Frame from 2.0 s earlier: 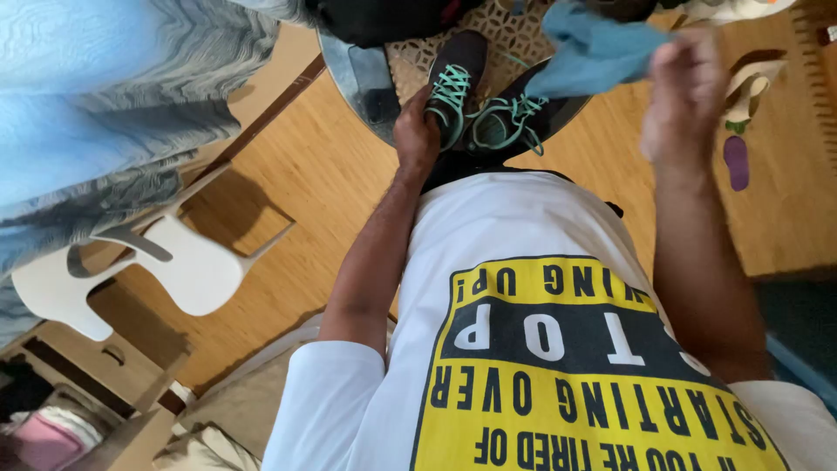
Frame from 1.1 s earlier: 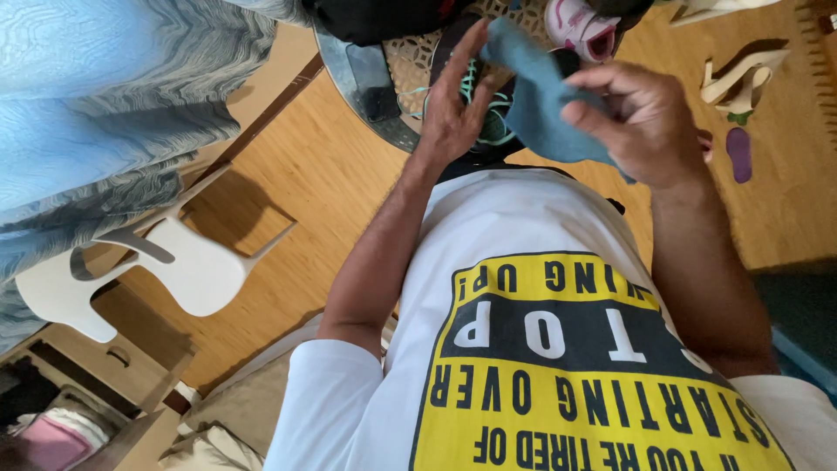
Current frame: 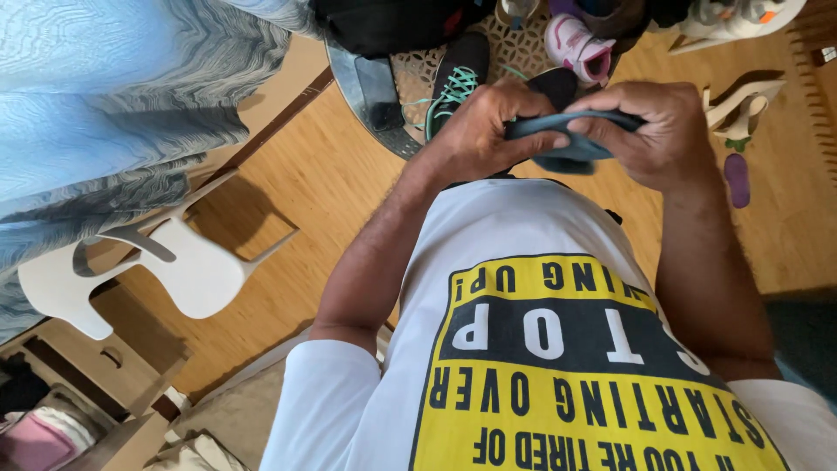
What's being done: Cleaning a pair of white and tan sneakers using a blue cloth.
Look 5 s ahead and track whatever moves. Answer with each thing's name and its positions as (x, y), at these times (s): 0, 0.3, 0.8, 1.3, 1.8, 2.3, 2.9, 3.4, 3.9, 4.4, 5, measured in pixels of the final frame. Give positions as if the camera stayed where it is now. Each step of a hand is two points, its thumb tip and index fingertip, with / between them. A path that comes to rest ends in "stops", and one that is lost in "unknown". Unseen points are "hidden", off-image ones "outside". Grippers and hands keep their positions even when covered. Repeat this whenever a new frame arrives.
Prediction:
blue cloth: (565, 135) (570, 137) (564, 135) (570, 119) (561, 121) (519, 96) (538, 118) (568, 87) (555, 83) (542, 91) (632, 83)
left hand: (570, 144)/(541, 146) (541, 155)/(506, 159) (518, 139)/(511, 131) (515, 124)/(509, 117) (517, 137)/(482, 143) (484, 66)/(520, 69) (541, 136)/(529, 140) (473, 44)/(566, 60) (528, 84)/(528, 94) (513, 49)/(501, 73) outside/(520, 4)
right hand: (567, 120)/(572, 107) (583, 128)/(594, 111) (587, 142)/(595, 120) (603, 100)/(613, 88) (607, 107)/(614, 92) (523, 131)/(523, 128) (542, 133)/(552, 64) (634, 55)/(628, 58) (574, 97)/(584, 47) (575, 100)/(574, 73) (656, 77)/(639, 43)

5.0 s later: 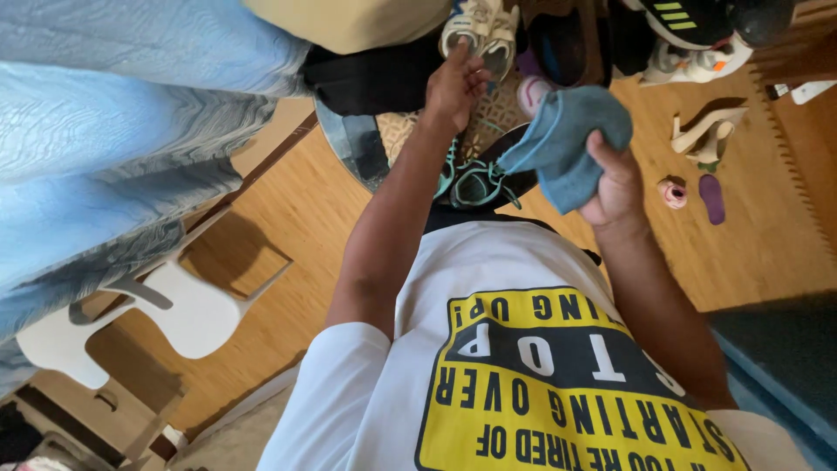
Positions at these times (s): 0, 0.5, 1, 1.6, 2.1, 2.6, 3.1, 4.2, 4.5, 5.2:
blue cloth: (573, 141) (612, 162) (631, 61) (588, 114) (544, 134) (542, 134) (678, 82) (571, 88) (511, 151) (524, 115)
white and tan sneaker: (463, 29) (480, 18) (517, 52) (484, 134) (465, 139) (482, 147) (494, 97) (531, 137) (468, 86) (416, 98)
left hand: (464, 43)/(478, 55) (473, 33)/(477, 30) (495, 86)/(476, 119) (471, 141)/(529, 199) (474, 154)/(523, 135) (506, 162)/(542, 227) (501, 151)/(520, 133) (538, 185)/(543, 172) (495, 143)/(489, 118) (396, 94)/(409, 96)
right hand: (591, 139)/(577, 105) (634, 133)/(614, 151) (677, 72)/(663, 15) (550, 133)/(553, 73) (505, 200)/(489, 141) (540, 152)/(527, 104) (687, 69)/(682, 24) (582, 83)/(546, 51) (507, 185)/(501, 132) (537, 146)/(524, 108)

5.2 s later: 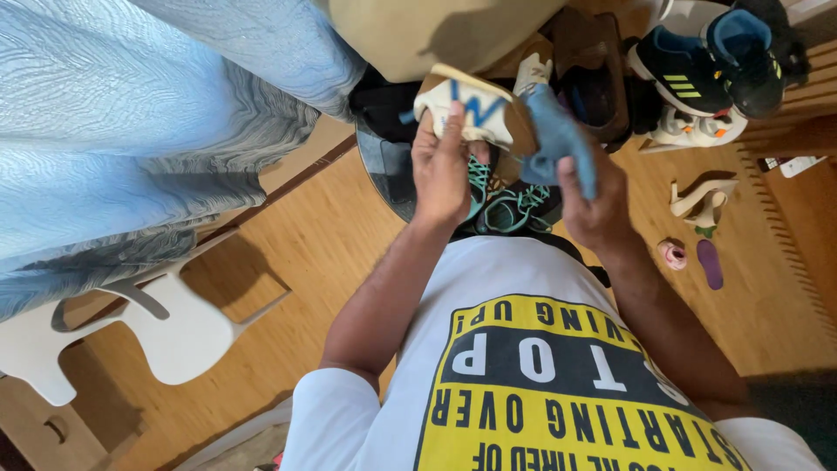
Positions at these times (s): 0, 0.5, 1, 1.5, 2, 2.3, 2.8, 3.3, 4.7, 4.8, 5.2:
blue cloth: (556, 137) (654, 133) (650, 136) (646, 140) (636, 114) (614, 111) (631, 106) (650, 122) (641, 117) (628, 115) (601, 112)
white and tan sneaker: (473, 110) (561, 112) (565, 122) (561, 131) (550, 129) (536, 136) (543, 131) (564, 122) (553, 122) (543, 122) (529, 122)
left hand: (453, 108)/(462, 112) (554, 168)/(550, 140) (532, 158)/(513, 107) (519, 144)/(511, 142) (539, 167)/(529, 173) (570, 211)/(561, 206) (580, 221)/(579, 215) (530, 164)/(525, 144) (508, 163)/(512, 146) (510, 156)/(525, 151) (510, 154)/(505, 157)
right hand: (567, 163)/(555, 133) (619, 124)/(638, 87) (618, 128)/(635, 98) (613, 134)/(632, 94) (609, 108)/(628, 81) (589, 106)/(604, 89) (598, 99)/(614, 73) (615, 114)/(649, 79) (611, 110)/(625, 73) (601, 112)/(615, 77) (586, 118)/(600, 76)

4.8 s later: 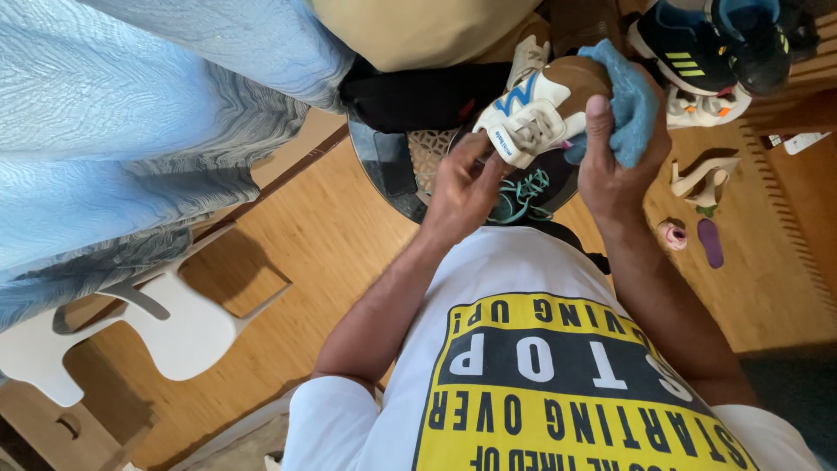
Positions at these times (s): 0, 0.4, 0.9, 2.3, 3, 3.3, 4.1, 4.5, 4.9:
blue cloth: (629, 102) (600, 99) (580, 132) (588, 152) (551, 97) (541, 101) (626, 64) (637, 55) (559, 107)
white and tan sneaker: (539, 111) (525, 110) (509, 97) (533, 95) (496, 122) (499, 129) (571, 126) (572, 131) (526, 102)
left hand: (504, 148)/(521, 141) (506, 144)/(500, 147) (529, 146)/(520, 142) (500, 128)/(531, 139) (511, 144)/(526, 157) (500, 144)/(517, 160) (512, 166)/(525, 153) (549, 167)/(557, 107) (516, 112)/(526, 103)
right hand: (600, 100)/(615, 61) (584, 106)/(600, 59) (574, 151)/(573, 105) (599, 139)/(585, 140) (529, 153)/(514, 101) (526, 132)/(519, 88) (642, 41)/(627, 64) (653, 35)/(611, 51) (557, 133)/(578, 69)

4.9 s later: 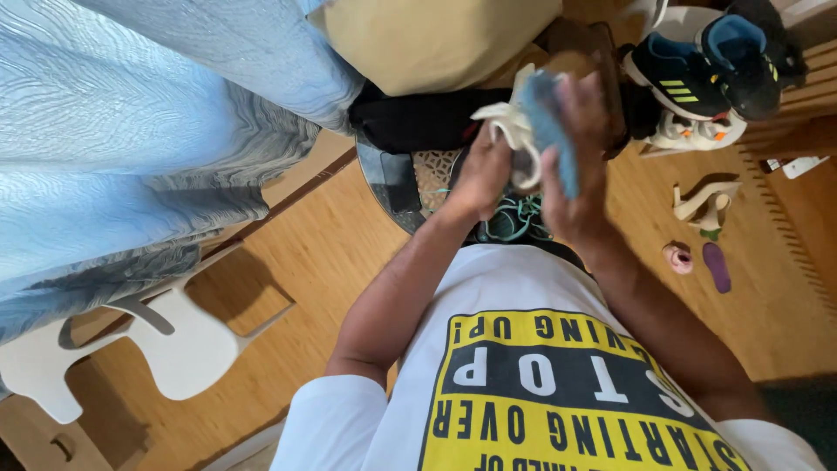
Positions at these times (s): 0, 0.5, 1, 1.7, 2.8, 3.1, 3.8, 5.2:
blue cloth: (549, 124) (602, 62) (543, 84) (560, 94) (647, 136) (702, 87) (590, 119) (601, 94)
white and tan sneaker: (521, 120) (535, 124) (517, 137) (520, 136) (504, 60) (474, 50) (507, 71) (547, 125)
left hand: (511, 130)/(521, 121) (520, 141)/(537, 121) (523, 138)/(537, 117) (523, 133)/(535, 105) (492, 87)/(508, 62) (482, 90)/(478, 66) (543, 133)/(477, 72) (537, 135)/(544, 85)
right hand: (548, 149)/(565, 91) (619, 71)/(625, 15) (542, 99)/(546, 48) (551, 101)/(558, 40) (676, 163)/(690, 154) (818, 67)/(805, 23) (572, 119)/(557, 52) (608, 87)/(580, 59)

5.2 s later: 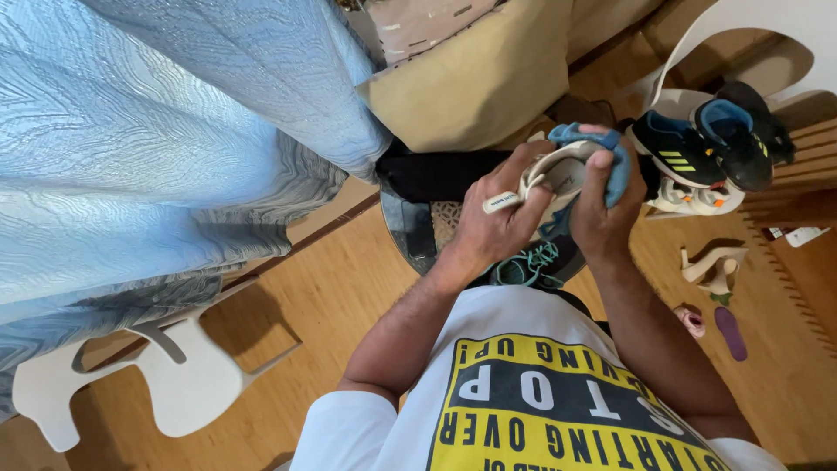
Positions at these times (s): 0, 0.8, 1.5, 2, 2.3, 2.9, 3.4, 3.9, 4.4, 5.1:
blue cloth: (602, 154) (642, 154) (583, 148) (599, 162) (580, 156) (630, 174) (580, 195) (545, 162) (665, 138) (656, 172)
white and tan sneaker: (556, 177) (537, 161) (548, 180) (552, 176) (549, 181) (551, 202) (496, 159) (507, 205) (502, 178) (488, 156)
left hand: (547, 184)/(554, 144) (506, 151)/(521, 158) (548, 200)/(539, 142) (547, 201)/(533, 146) (549, 205)/(540, 154) (534, 196)/(543, 174) (489, 137)/(514, 163) (516, 167)/(538, 174) (476, 139)/(532, 148) (490, 145)/(472, 116)
right hand: (607, 149)/(584, 126) (696, 173)/(695, 137) (576, 157)/(581, 119) (628, 184)/(604, 125) (591, 157)/(584, 136) (699, 154)/(641, 146) (643, 153)/(632, 154) (539, 223)/(519, 179) (758, 131)/(710, 73) (634, 184)/(679, 149)

